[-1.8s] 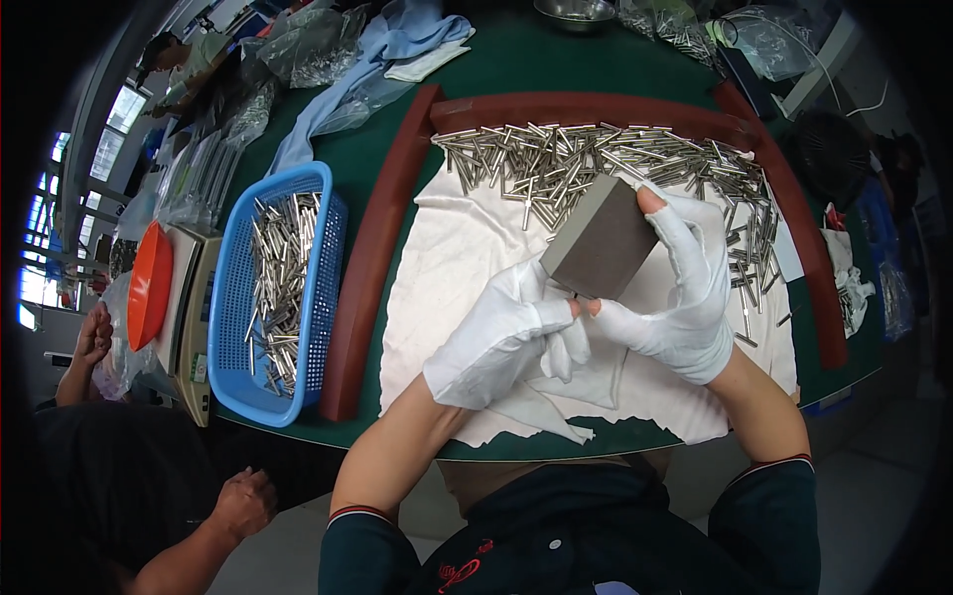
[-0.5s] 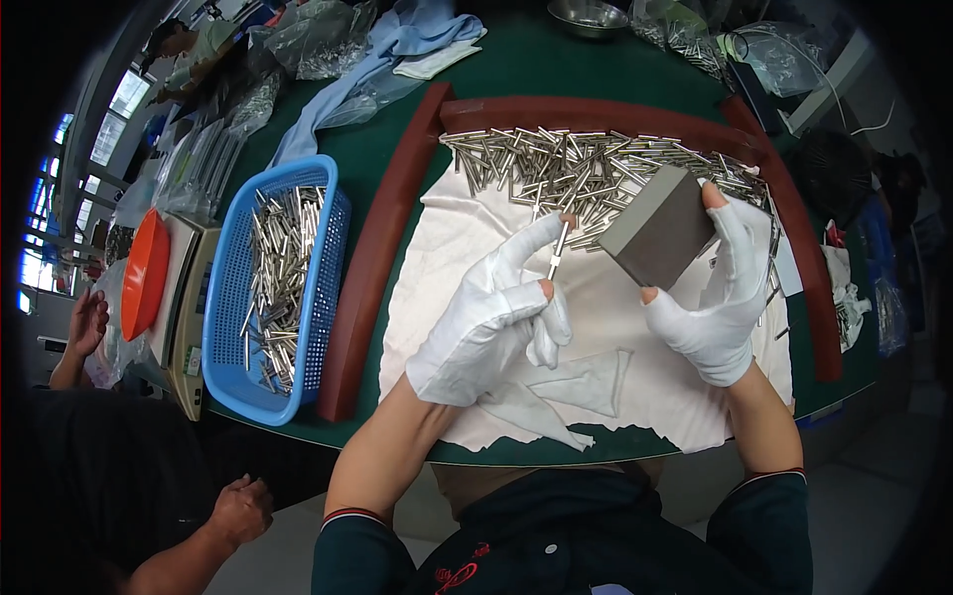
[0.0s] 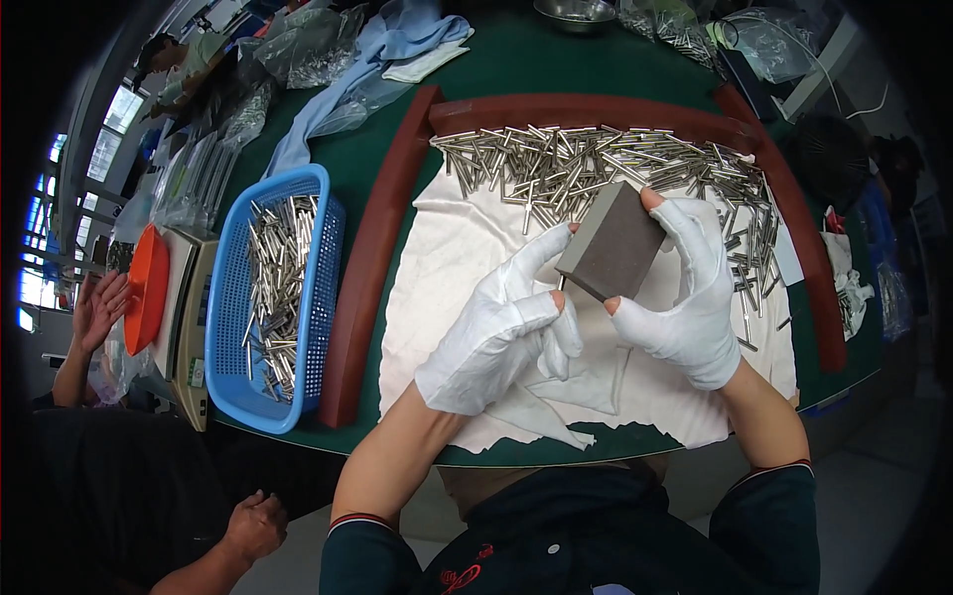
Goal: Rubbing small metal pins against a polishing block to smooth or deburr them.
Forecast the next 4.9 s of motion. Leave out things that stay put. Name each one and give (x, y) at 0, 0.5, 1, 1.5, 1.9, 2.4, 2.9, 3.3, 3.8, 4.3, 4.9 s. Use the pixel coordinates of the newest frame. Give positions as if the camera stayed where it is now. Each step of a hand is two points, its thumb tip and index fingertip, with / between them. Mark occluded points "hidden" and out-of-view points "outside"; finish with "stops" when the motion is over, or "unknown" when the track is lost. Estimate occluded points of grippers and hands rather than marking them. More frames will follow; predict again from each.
small metal pin: (566, 271) (562, 278) (566, 279) (567, 278) (561, 286) (565, 286) (565, 295) (572, 289) (574, 290) (572, 289) (569, 276)
left hand: (568, 295)/(569, 235) (553, 288)/(562, 239) (556, 288)/(571, 237) (560, 299)/(572, 239) (554, 293)/(564, 238) (564, 306)/(575, 249) (571, 305)/(576, 254) (580, 303)/(578, 253) (578, 302)/(579, 250) (578, 303)/(575, 246) (562, 300)/(573, 240)
right hand: (615, 301)/(644, 196) (606, 295)/(634, 197) (608, 291)/(638, 194) (608, 291)/(639, 195) (605, 297)/(634, 197) (608, 293)/(632, 195) (605, 300)/(625, 203) (607, 296)/(628, 204) (605, 297)/(629, 202) (603, 296)/(629, 202) (619, 287)/(653, 189)

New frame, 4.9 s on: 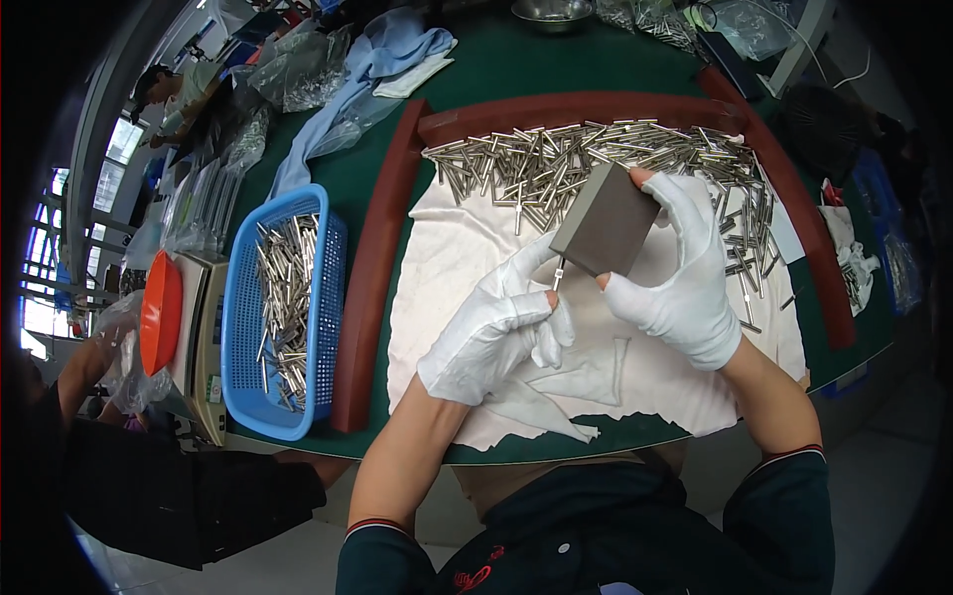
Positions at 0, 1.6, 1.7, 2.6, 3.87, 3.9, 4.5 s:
gray polishing block: (606, 222) (674, 153) (684, 146) (725, 123) (711, 133) (706, 133) (676, 155)
small metal pin: (560, 271) (256, 371) hidden hidden hidden hidden hidden
small metal pin: hidden hidden hidden hidden (616, 181) (607, 184) (516, 232)
left hand: (552, 293)/(563, 235) (230, 357)/(229, 339) (219, 332)/(216, 314) (602, 182)/(604, 177) (606, 198)/(597, 197) (599, 202)/(591, 202) (510, 263)/(514, 239)
right hand: (610, 277)/(632, 177) (713, 173)/(681, 153) (712, 161)/(685, 146) (759, 130)/(716, 126) (747, 137)/(703, 132) (743, 139)/(704, 132) (718, 157)/(687, 152)

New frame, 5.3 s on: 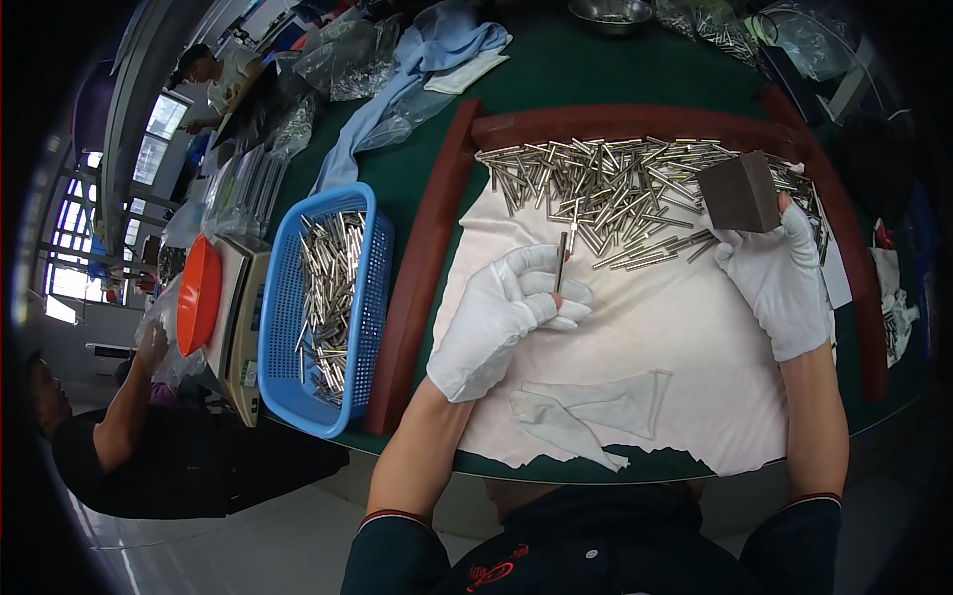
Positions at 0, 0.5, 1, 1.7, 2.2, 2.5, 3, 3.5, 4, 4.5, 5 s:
gray polishing block: (739, 193) (738, 195) (738, 196) (648, 275) stops
small metal pin: (560, 265) (563, 267) (569, 272) (597, 296) (598, 300) (599, 300) (607, 312) (601, 320) (600, 319) (606, 326) (614, 329)
left hand: (550, 300)/(557, 257) (548, 298)/(551, 250) (553, 308)/(566, 252) (589, 337)/(603, 262) (585, 338)/(608, 269) (583, 349)/(608, 277) (602, 345)/(619, 282) (584, 347)/(626, 293) (592, 345)/(626, 304) (594, 351)/(623, 298) (600, 344)/(629, 300)
right hand: (781, 199)/(749, 184) (783, 200)/(749, 184) (779, 204)/(748, 189) (662, 327)/(670, 226) (653, 327)/(665, 229) (654, 330)/(666, 231) (651, 330)/(663, 233) (656, 332)/(666, 226) (647, 334)/(671, 227) (644, 334)/(670, 229) (643, 333)/(686, 226)

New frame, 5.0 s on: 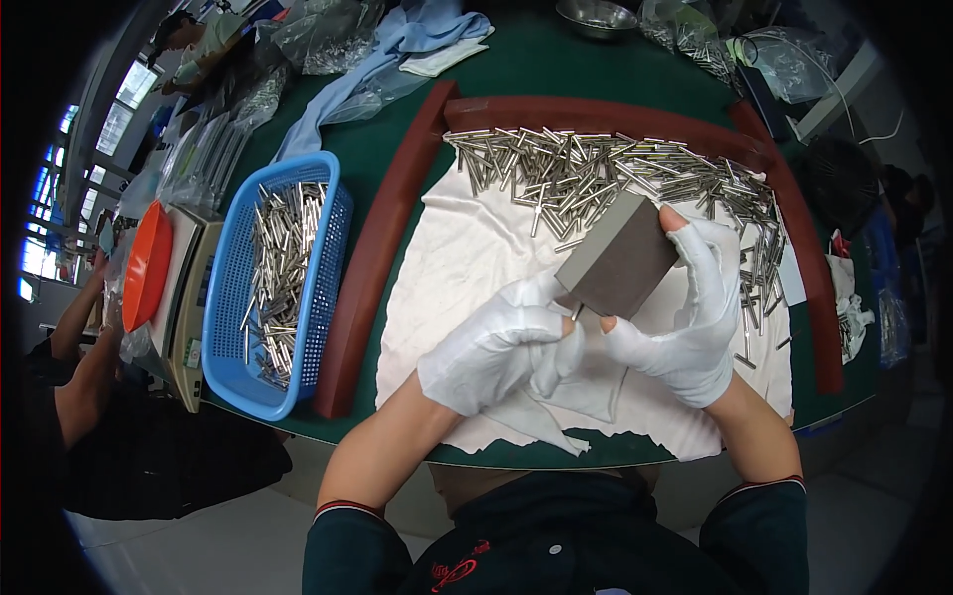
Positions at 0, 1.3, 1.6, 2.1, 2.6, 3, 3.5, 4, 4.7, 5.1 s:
small metal pin: (579, 308) (567, 299) (566, 295) (565, 287) (565, 304) (582, 318) (578, 310) (575, 310) (569, 303) (583, 317)
left hand: (569, 319)/(593, 282) (555, 312)/(580, 273) (553, 313)/(585, 267) (540, 308)/(582, 252) (551, 322)/(584, 265) (574, 321)/(580, 269) (576, 323)/(590, 258) (567, 323)/(583, 261) (559, 320)/(591, 281) (574, 328)/(588, 281)
right hand: (609, 313)/(660, 207) (608, 315)/(659, 216) (609, 319)/(661, 223) (611, 318)/(667, 228) (614, 318)/(662, 229) (607, 317)/(655, 218) (602, 313)/(657, 214) (601, 316)/(649, 213) (610, 319)/(648, 213) (608, 311)/(647, 204)

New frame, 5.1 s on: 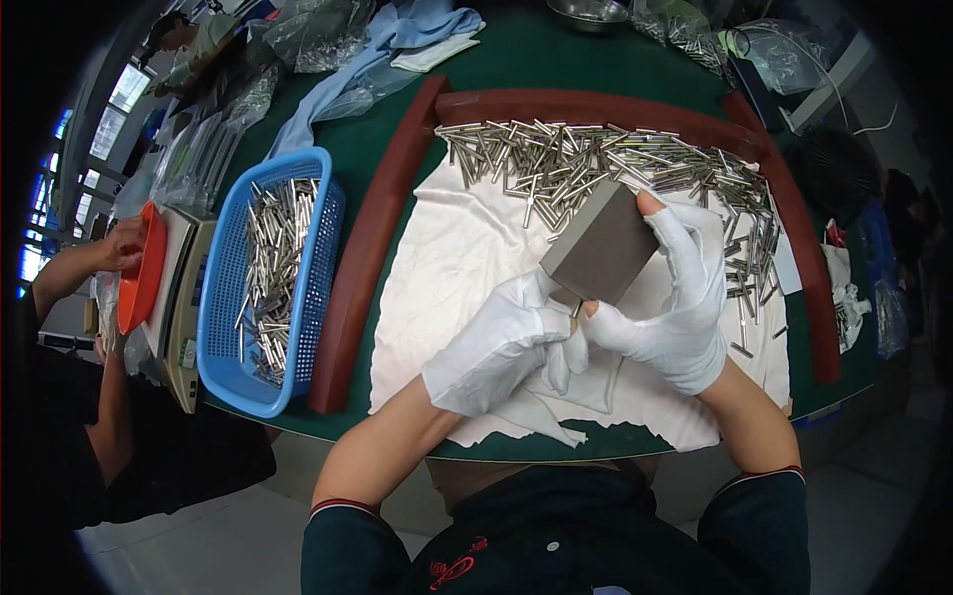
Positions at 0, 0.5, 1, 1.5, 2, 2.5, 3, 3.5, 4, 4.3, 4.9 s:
gray polishing block: (600, 245) (596, 248) (598, 249) (629, 236) (597, 245) (607, 246) (602, 232) (604, 224) (593, 241) stops
small metal pin: (578, 308) (579, 314) (571, 303) (551, 260) (571, 301) (571, 300) (568, 282) (569, 275) (565, 291) stops
left hand: (569, 319)/(582, 272) (571, 322)/(587, 279) (557, 316)/(570, 267) (525, 304)/(551, 235) (559, 300)/(568, 247) (560, 311)/(585, 270) (552, 310)/(588, 271) (546, 305)/(584, 259) (555, 313)/(578, 274) (556, 317)/(580, 287) (558, 311)/(580, 274)
right hand: (602, 300)/(638, 192) (595, 305)/(634, 198) (598, 307)/(631, 197) (620, 297)/(664, 189) (597, 299)/(638, 195) (601, 301)/(650, 196) (595, 291)/(637, 186) (589, 286)/(642, 186) (591, 297)/(624, 194) (600, 297)/(632, 201) (598, 299)/(631, 199)

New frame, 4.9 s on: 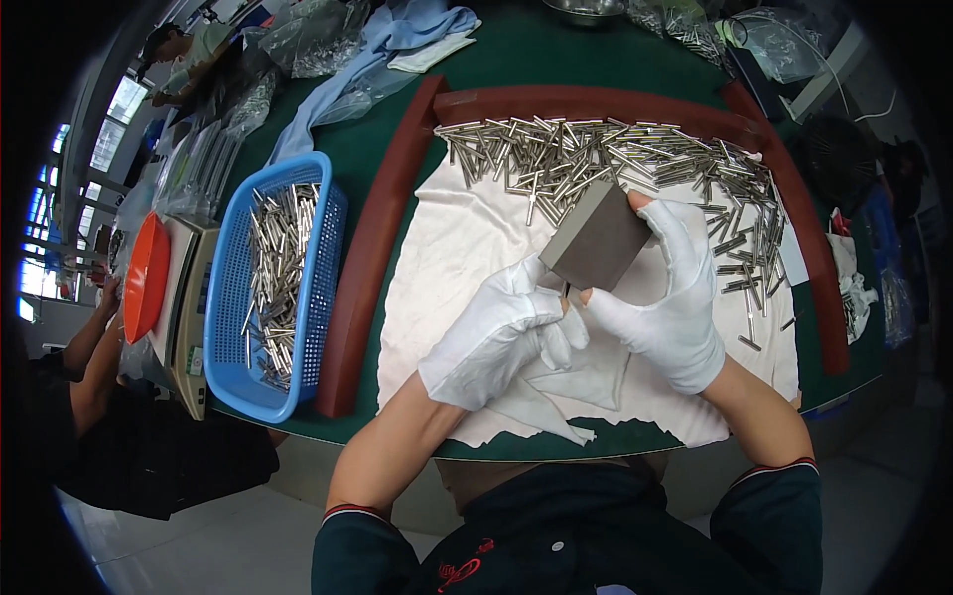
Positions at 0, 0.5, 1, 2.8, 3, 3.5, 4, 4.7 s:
gray polishing block: (596, 239) (594, 238) (602, 235) (611, 231) (627, 220) (612, 237) (645, 207) (668, 199)
small metal pin: (566, 290) (566, 291) (567, 282) (558, 255) (546, 243) (556, 255) (464, 216) hidden
left hand: (562, 308)/(583, 270) (558, 310)/(576, 269) (557, 300)/(576, 253) (553, 292)/(557, 221) (527, 276)/(544, 213) (537, 283)/(557, 221) (459, 260)/(455, 206) (433, 272)/(427, 278)
right hand: (602, 294)/(631, 192) (604, 293)/(630, 187) (598, 292)/(647, 189) (616, 283)/(645, 187) (626, 273)/(665, 176) (610, 288)/(644, 187) (640, 258)/(686, 166) (665, 246)/(701, 165)

